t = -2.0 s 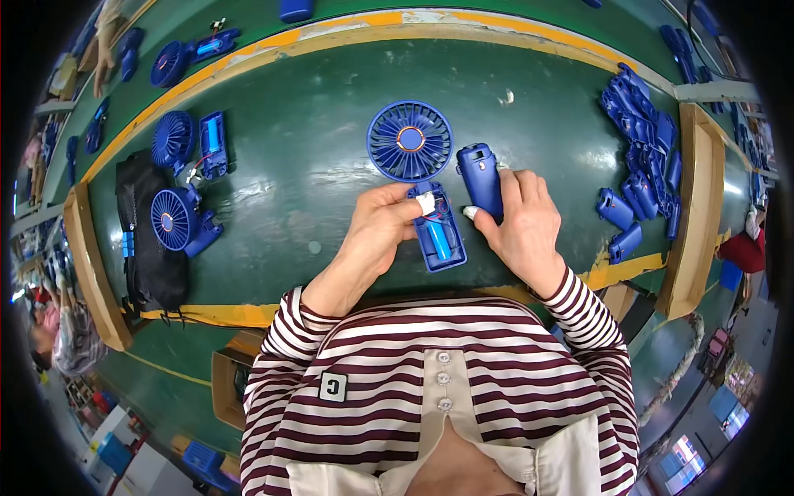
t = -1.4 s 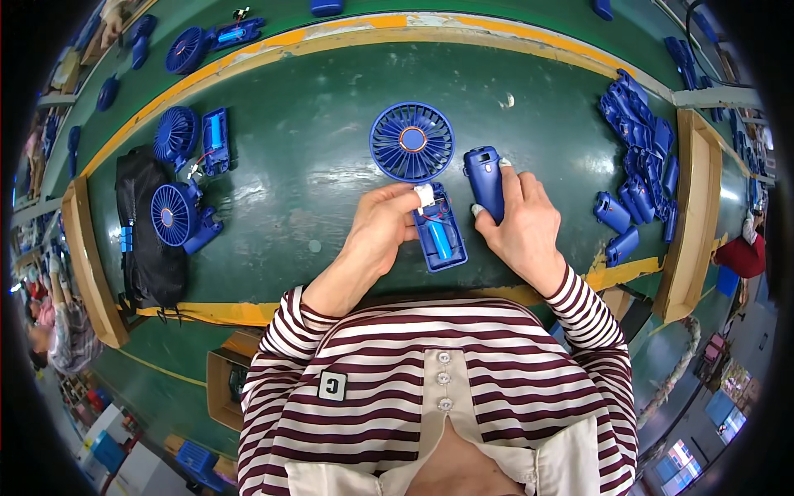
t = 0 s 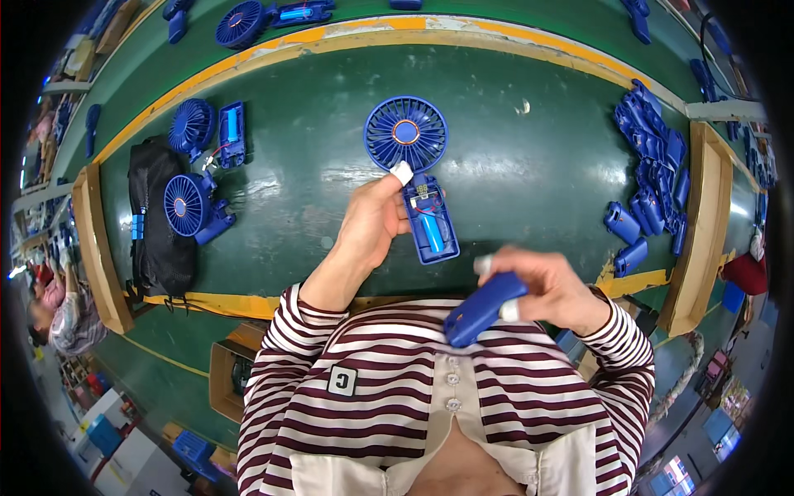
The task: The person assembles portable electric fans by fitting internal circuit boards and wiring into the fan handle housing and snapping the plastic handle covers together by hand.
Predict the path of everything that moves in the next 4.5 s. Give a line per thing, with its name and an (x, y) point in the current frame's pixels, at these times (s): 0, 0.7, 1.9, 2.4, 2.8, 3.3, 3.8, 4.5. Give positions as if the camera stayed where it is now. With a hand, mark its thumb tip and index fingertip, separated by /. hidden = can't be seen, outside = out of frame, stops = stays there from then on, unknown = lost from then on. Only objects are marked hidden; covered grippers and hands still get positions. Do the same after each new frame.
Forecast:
blue handheld fan with open handle: (414, 172) (418, 177) (419, 174) (418, 165) (421, 166) (419, 166) (331, 2) outside
blue plastic handle cover: (484, 309) (475, 219) (441, 219) (446, 219) (454, 217) (451, 215) (352, 26) outside
blue handheld fan with open handle: (266, 19) (266, 19) (266, 19) (266, 19) (266, 19) (266, 19) (266, 19) outside
left hand: (398, 165)/(421, 173) (407, 169)/(438, 175) (436, 182)/(446, 187) (430, 183)/(438, 176) (436, 189)/(445, 177) (444, 204)/(445, 172) (344, 33)/(341, 32) (421, 12)/outside
right hand: (505, 315)/(481, 270) (479, 245)/(495, 192) (443, 244)/(459, 194) (436, 226)/(433, 214) (428, 229)/(433, 216) (436, 227)/(435, 206) (453, 182)/(444, 162) (442, 182)/(442, 162)

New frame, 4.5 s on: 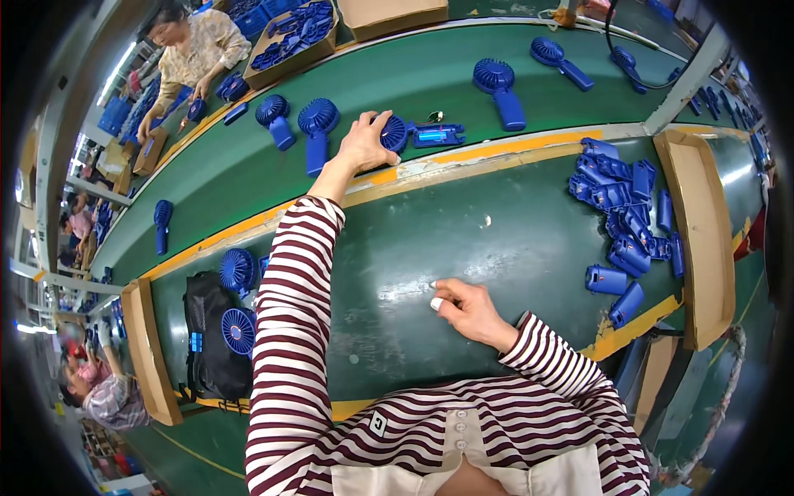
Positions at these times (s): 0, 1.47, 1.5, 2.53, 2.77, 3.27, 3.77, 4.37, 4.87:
blue handheld fan with open handle: (408, 133) (507, 254) (507, 251) (424, 290) (408, 287) (427, 301) (419, 302) (417, 306) (412, 305)
left hand: (395, 160)/(390, 113) (463, 263)/(453, 239) (463, 265)/(453, 242) (425, 289)/(430, 292) (406, 274)/(417, 283) (435, 297)/(445, 296) (418, 292)/(440, 292) stops
right hand: (436, 302)/(434, 286) (538, 234)/(536, 217) (535, 230)/(532, 215) (456, 249)/(451, 243) (465, 308)/(463, 291) (447, 326)/(441, 314) (454, 308)/(451, 300) (461, 301)/(455, 298) (461, 300)/(451, 297)

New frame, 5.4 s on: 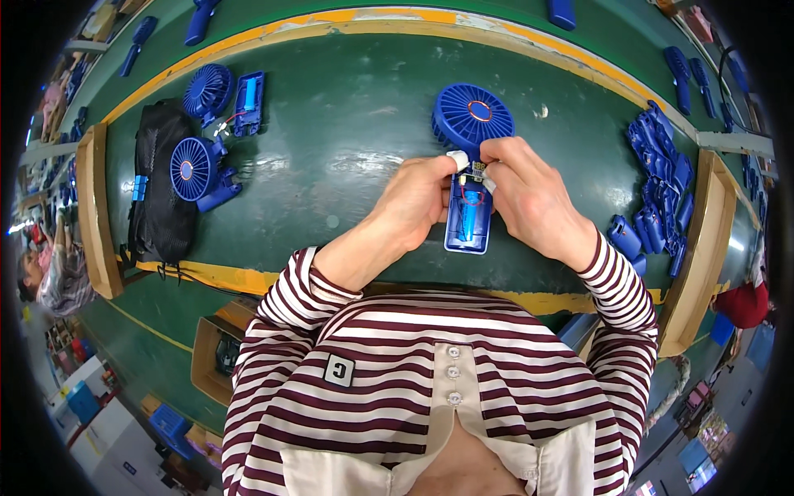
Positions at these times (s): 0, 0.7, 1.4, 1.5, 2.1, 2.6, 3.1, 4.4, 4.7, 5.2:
blue handheld fan with open handle: (471, 159) (470, 161) (475, 163) (471, 162) (456, 141) (455, 143) (457, 132) (462, 149) (450, 159) (447, 169)
blue plastic handle cover: (624, 236) (624, 236) (624, 236) (624, 236) (624, 236) (624, 236) (624, 236) (637, 261) (591, 208) (512, 181)
left hand: (456, 153)/(472, 165) (472, 184)/(476, 189) (469, 179)/(478, 179) (468, 178)/(474, 178) (459, 172)/(462, 154) (460, 175)/(462, 155) (462, 161)/(465, 142) (467, 171)/(473, 168) (453, 174)/(462, 174) (449, 186)/(459, 182)
right hand: (499, 188)/(499, 180) (491, 207)/(492, 192) (491, 204)/(497, 197) (490, 201)/(497, 194) (483, 175)/(478, 178) (486, 184)/(497, 195) (499, 197)/(515, 160) (609, 248)/(617, 218) (579, 216)/(579, 186) (528, 216)/(538, 173)

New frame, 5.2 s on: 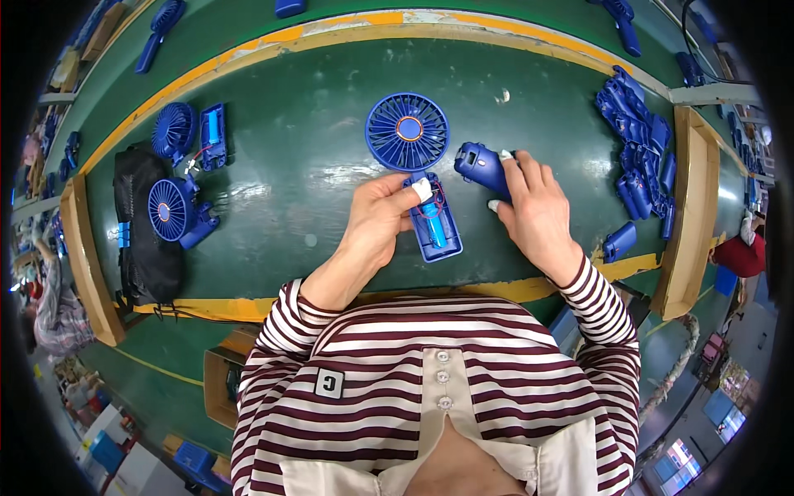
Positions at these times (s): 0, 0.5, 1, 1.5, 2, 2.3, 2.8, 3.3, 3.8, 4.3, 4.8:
blue handheld fan with open handle: (417, 170) (426, 171) (431, 170) (431, 170) (418, 160) (422, 159) (422, 163) (421, 157) (384, 69) outside outside
blue plastic handle cover: (485, 171) (486, 205) (451, 215) (449, 214) (445, 209) (453, 211) (454, 215) (447, 205) (405, 116) outside outside
left hand: (421, 187)/(431, 180) (422, 177)/(437, 178) (407, 161)/(437, 170) (436, 174)/(446, 181) (430, 171)/(439, 167) (437, 174)/(452, 170) (438, 175)/(452, 172) (444, 189)/(449, 166) (405, 78)/(411, 71) outside (203, 205)/(161, 156)
right hand: (506, 204)/(509, 159) (488, 238)/(503, 187) (453, 246)/(466, 195) (451, 244)/(465, 194) (448, 219)/(467, 192) (432, 218)/(432, 204) (432, 216)/(432, 207) (438, 213)/(431, 201) (431, 139)/(418, 133) stops

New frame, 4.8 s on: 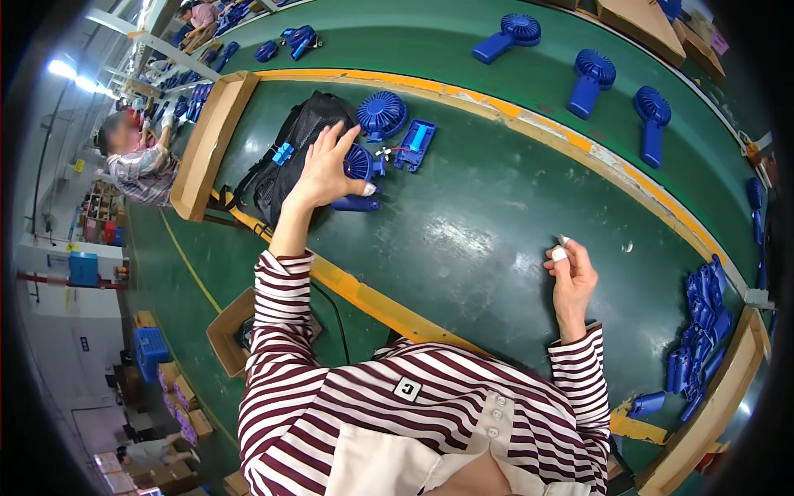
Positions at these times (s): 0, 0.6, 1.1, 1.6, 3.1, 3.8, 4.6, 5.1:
blue handheld fan with open handle: (362, 161) (492, 244) (594, 270) (604, 251) (591, 263) (615, 259) (585, 269) (576, 256)
left hand: (370, 187)/(362, 126) (484, 223)/(507, 230) (556, 292)/(563, 280) (550, 261)/(558, 234) (557, 286)/(565, 273) (561, 231)/(556, 234) (552, 290)/(572, 281) (569, 262)/(563, 271)
right hand: (559, 252)/(560, 240) (498, 305)/(538, 243) (621, 297)/(643, 277) (646, 254)/(641, 243) (630, 244)/(633, 229) (671, 271)/(659, 251) (626, 237)/(615, 227) (619, 228)/(615, 221)

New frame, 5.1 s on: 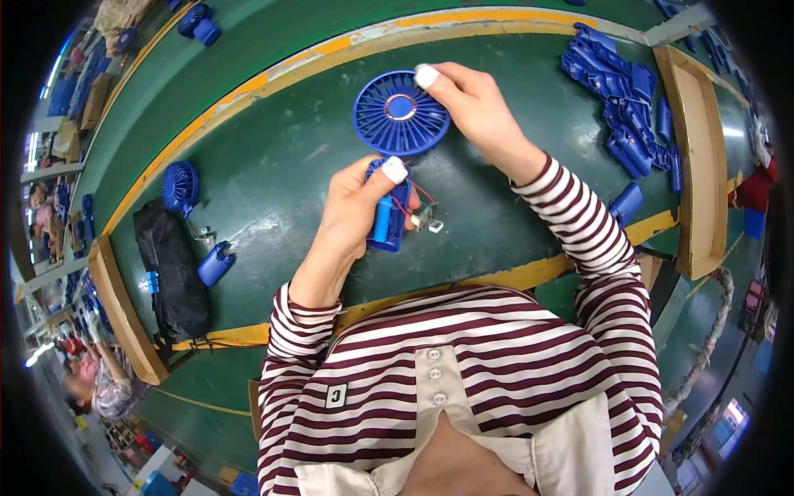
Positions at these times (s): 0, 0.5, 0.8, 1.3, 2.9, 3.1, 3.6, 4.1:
blue handheld fan with open handle: (396, 150) (377, 151) (387, 157) (398, 161) (409, 165) (412, 165) stops
left hand: (398, 160)/(405, 171) (373, 147)/(395, 160) (367, 161)/(402, 163) (382, 160)/(410, 159) (395, 171)/(416, 176) (400, 178)/(419, 180) (418, 187)/(427, 187) (421, 188)/(429, 188)
right hand: (424, 82)/(422, 79) (428, 187)/(424, 172) (423, 180)/(416, 167) (432, 172)/(421, 162) (448, 184)/(435, 172) (449, 188)/(435, 174) (447, 193)/(437, 180) (449, 201)/(435, 185)

